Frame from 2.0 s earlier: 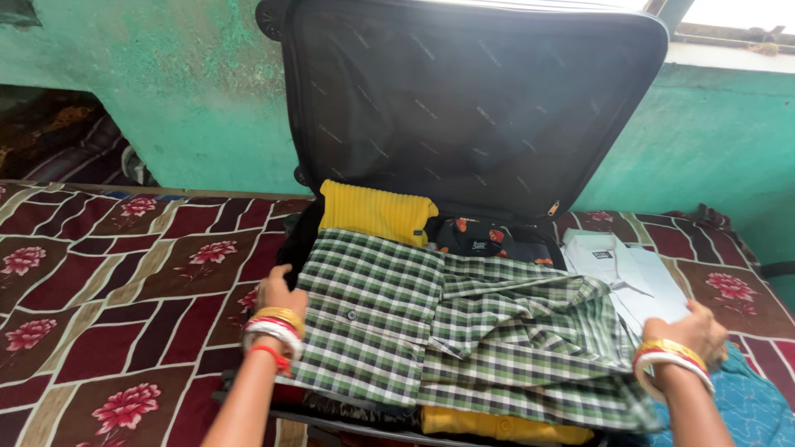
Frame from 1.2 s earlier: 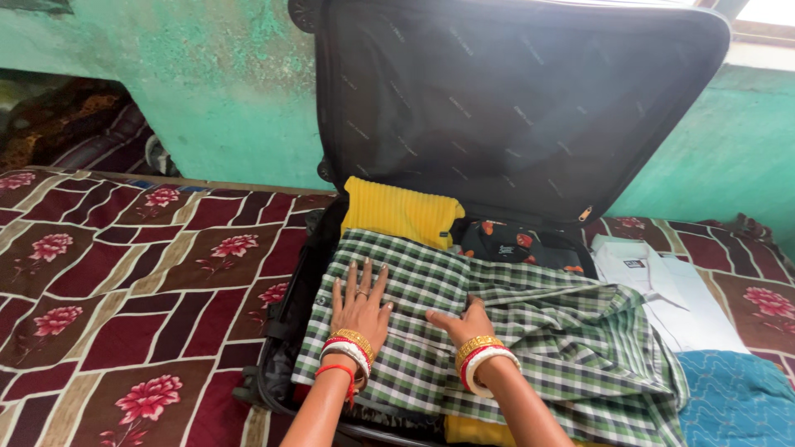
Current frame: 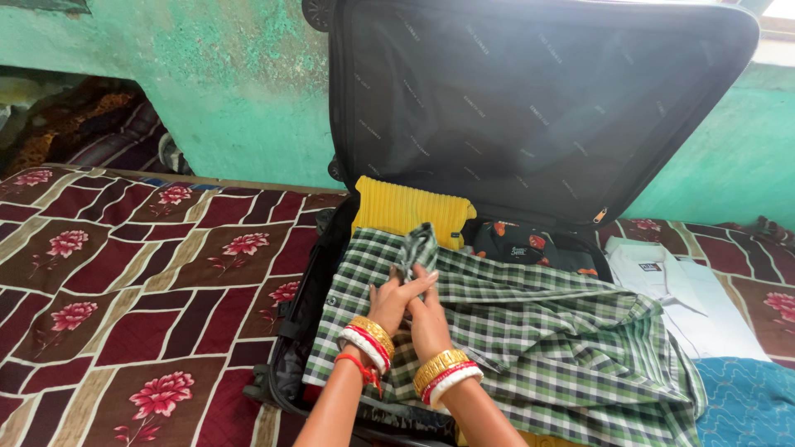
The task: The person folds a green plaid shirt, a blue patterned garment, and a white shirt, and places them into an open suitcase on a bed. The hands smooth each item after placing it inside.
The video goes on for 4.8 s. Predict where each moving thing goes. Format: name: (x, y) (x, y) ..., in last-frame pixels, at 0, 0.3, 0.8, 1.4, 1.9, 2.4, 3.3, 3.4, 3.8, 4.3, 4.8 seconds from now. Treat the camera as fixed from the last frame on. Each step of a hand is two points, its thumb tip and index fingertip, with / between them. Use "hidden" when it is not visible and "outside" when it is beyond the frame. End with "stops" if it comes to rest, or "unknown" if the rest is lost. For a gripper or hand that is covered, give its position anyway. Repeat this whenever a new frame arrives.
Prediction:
green plaid shirt: (497, 333) (497, 331) (485, 319) (451, 317) (454, 316) (491, 324) (480, 330) (480, 330) (490, 325) (493, 332) (499, 335)
left hand: (425, 277)/(425, 279) (380, 264)/(385, 270) (308, 251)/(319, 260) (229, 226)/(256, 225) (254, 222)/(280, 215) (430, 280)/(435, 255) (405, 300)/(391, 268) (406, 302)/(392, 268) (398, 299)/(375, 262) (369, 288)/(325, 275) (381, 272)/(366, 270)
right hand: (412, 295)/(420, 267) (400, 301)/(389, 268) (424, 320)/(415, 303) (300, 334)/(291, 304) (318, 286)/(318, 253) (450, 288)/(409, 277) (452, 260)/(481, 253) (453, 258)/(480, 255) (434, 275)/(465, 246) (409, 297)/(440, 265) (412, 308)/(439, 279)

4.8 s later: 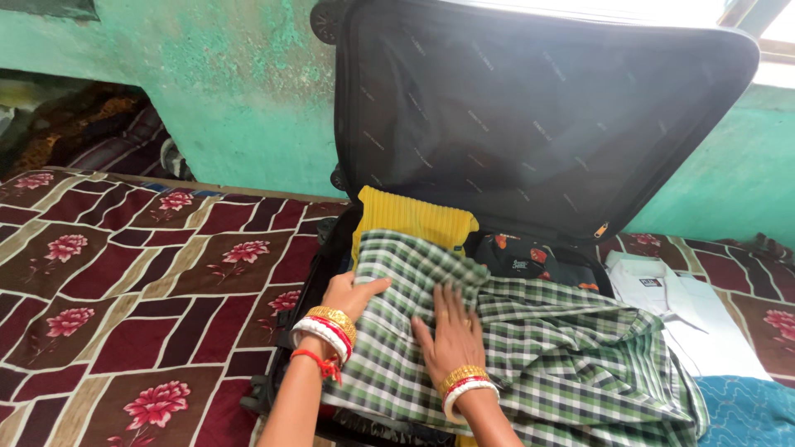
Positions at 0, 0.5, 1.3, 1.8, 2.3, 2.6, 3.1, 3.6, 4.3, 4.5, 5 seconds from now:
green plaid shirt: (503, 345) (536, 345) (546, 353) (545, 357) (588, 371) (597, 374) (590, 373) (615, 340) (668, 336) (667, 353) (550, 339)
left hand: (387, 280)/(371, 278) (425, 274)/(424, 274) (467, 303)/(451, 288) (472, 344)/(457, 331) (502, 344)/(489, 331) (518, 342)/(505, 337) (558, 329)/(542, 327) (640, 298)/(626, 280) (784, 427)/(764, 336) (600, 301)/(550, 245) (456, 239)/(466, 250)
right hand: (416, 317)/(443, 288) (443, 275)/(441, 264) (545, 292)/(541, 277) (590, 333)/(608, 335) (676, 348)/(690, 353) (695, 358)/(720, 362) (626, 361)/(650, 363) (654, 338)/(637, 347) (698, 309)/(628, 274) (687, 312)/(622, 277) (714, 305)/(656, 270)

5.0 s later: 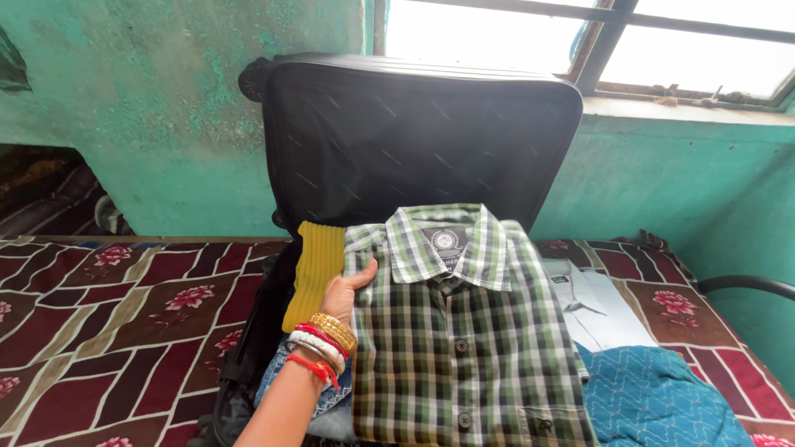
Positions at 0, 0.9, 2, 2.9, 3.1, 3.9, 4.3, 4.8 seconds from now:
green plaid shirt: (460, 335) (438, 320) (372, 352) (374, 352) (374, 351) (375, 343) (380, 325) (441, 252)
left hand: (375, 260)/(386, 269) (360, 246)/(361, 239) (438, 336)/(428, 350) (452, 395)/(448, 343) (450, 395)/(446, 343) (441, 389)/(440, 348) (406, 270)/(384, 229) (434, 175)/(420, 164)
right hand: (571, 288)/(534, 267) (503, 266)/(507, 265) (459, 361)/(474, 350) (453, 325)/(462, 320) (443, 312)/(455, 306) (430, 280)/(437, 286) (411, 257)/(408, 244) (461, 171)/(469, 127)

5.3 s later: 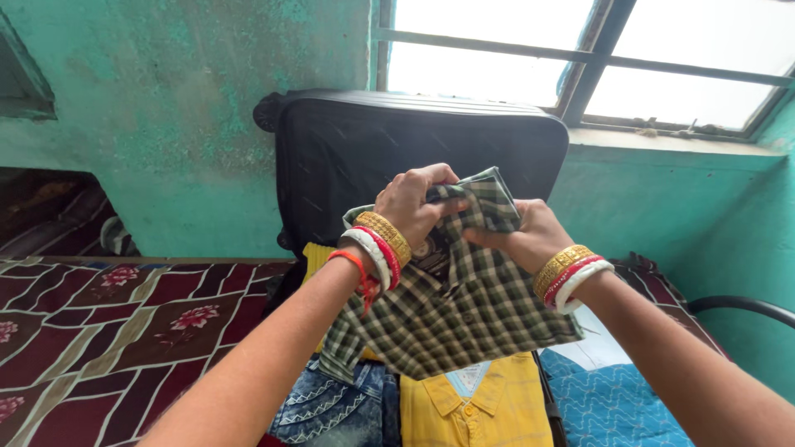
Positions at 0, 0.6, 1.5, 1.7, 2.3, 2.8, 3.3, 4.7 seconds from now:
green plaid shirt: (453, 286) (440, 279) (428, 279) (418, 240) (398, 326) (388, 339) (435, 346) (433, 341)
left hand: (467, 203)/(457, 192) (394, 270)/(396, 251) (426, 203)/(422, 202) (397, 202)/(410, 202) (309, 311)/(336, 335) (338, 340)/(336, 345) (332, 351)/(310, 327) (369, 336)/(367, 338)
right hand: (468, 238)/(472, 233) (482, 221)/(483, 223) (406, 230)/(439, 175) (385, 262)/(420, 172) (362, 334)/(359, 332) (434, 299)/(418, 303) (578, 360)/(574, 360) (444, 317)/(428, 320)

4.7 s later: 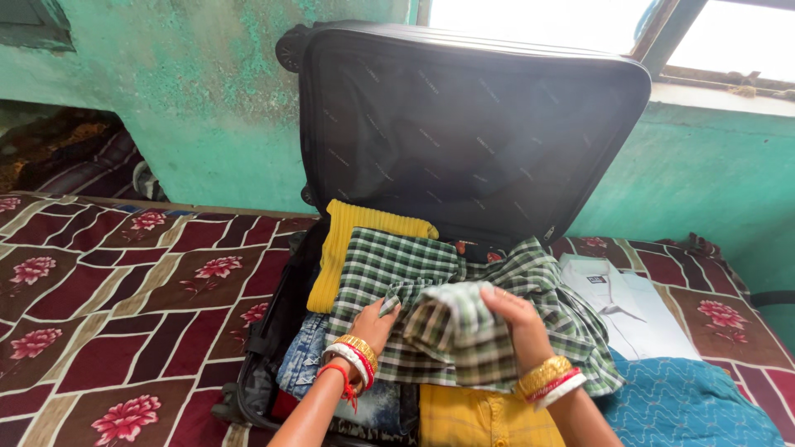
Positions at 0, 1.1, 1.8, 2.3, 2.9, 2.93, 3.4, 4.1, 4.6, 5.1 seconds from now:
green plaid shirt: (466, 317) (464, 313) (467, 323) (440, 315) (417, 314) (417, 314) (424, 314) (430, 320) (449, 340) (446, 338)
left hand: (397, 305)/(394, 306) (460, 357)/(441, 325) (542, 357)/(519, 317) (429, 265)/(449, 275) (354, 278)/(348, 278) (352, 280)/(345, 279) (380, 308)/(332, 298) (397, 256)/(405, 243) (406, 267)/(386, 244) (380, 278)/(365, 263)
right hand: (483, 294)/(464, 294) (463, 329)/(454, 318) (614, 368)/(610, 386) (509, 281)/(490, 286) (454, 321)/(465, 299) (456, 321)/(466, 300) (482, 299)/(507, 297) (504, 305)/(499, 315) (516, 373)/(539, 399) (517, 310)/(535, 309)

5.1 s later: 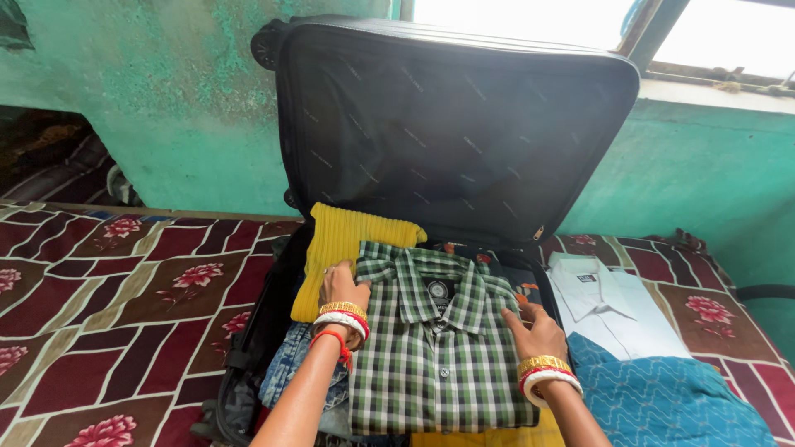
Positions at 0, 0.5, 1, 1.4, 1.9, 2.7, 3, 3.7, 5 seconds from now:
green plaid shirt: (437, 341) (443, 316) (434, 320) (434, 317) (436, 320) (433, 323) (433, 322) (432, 321) (413, 320)
left hand: (367, 281)/(351, 266) (371, 244)/(363, 248) (373, 252)/(358, 243) (424, 290)/(396, 259) (428, 300)/(397, 262) (426, 356)/(394, 308) (398, 363)/(361, 330) (372, 337)/(350, 346) (363, 299)/(357, 304)
right hand: (508, 311)/(526, 308) (515, 266)/(524, 268) (494, 280)/(502, 282) (443, 291)/(462, 279) (446, 305)/(447, 283) (459, 352)/(476, 317) (475, 358)/(502, 327) (498, 350)/(505, 358) (476, 321)/(491, 316)

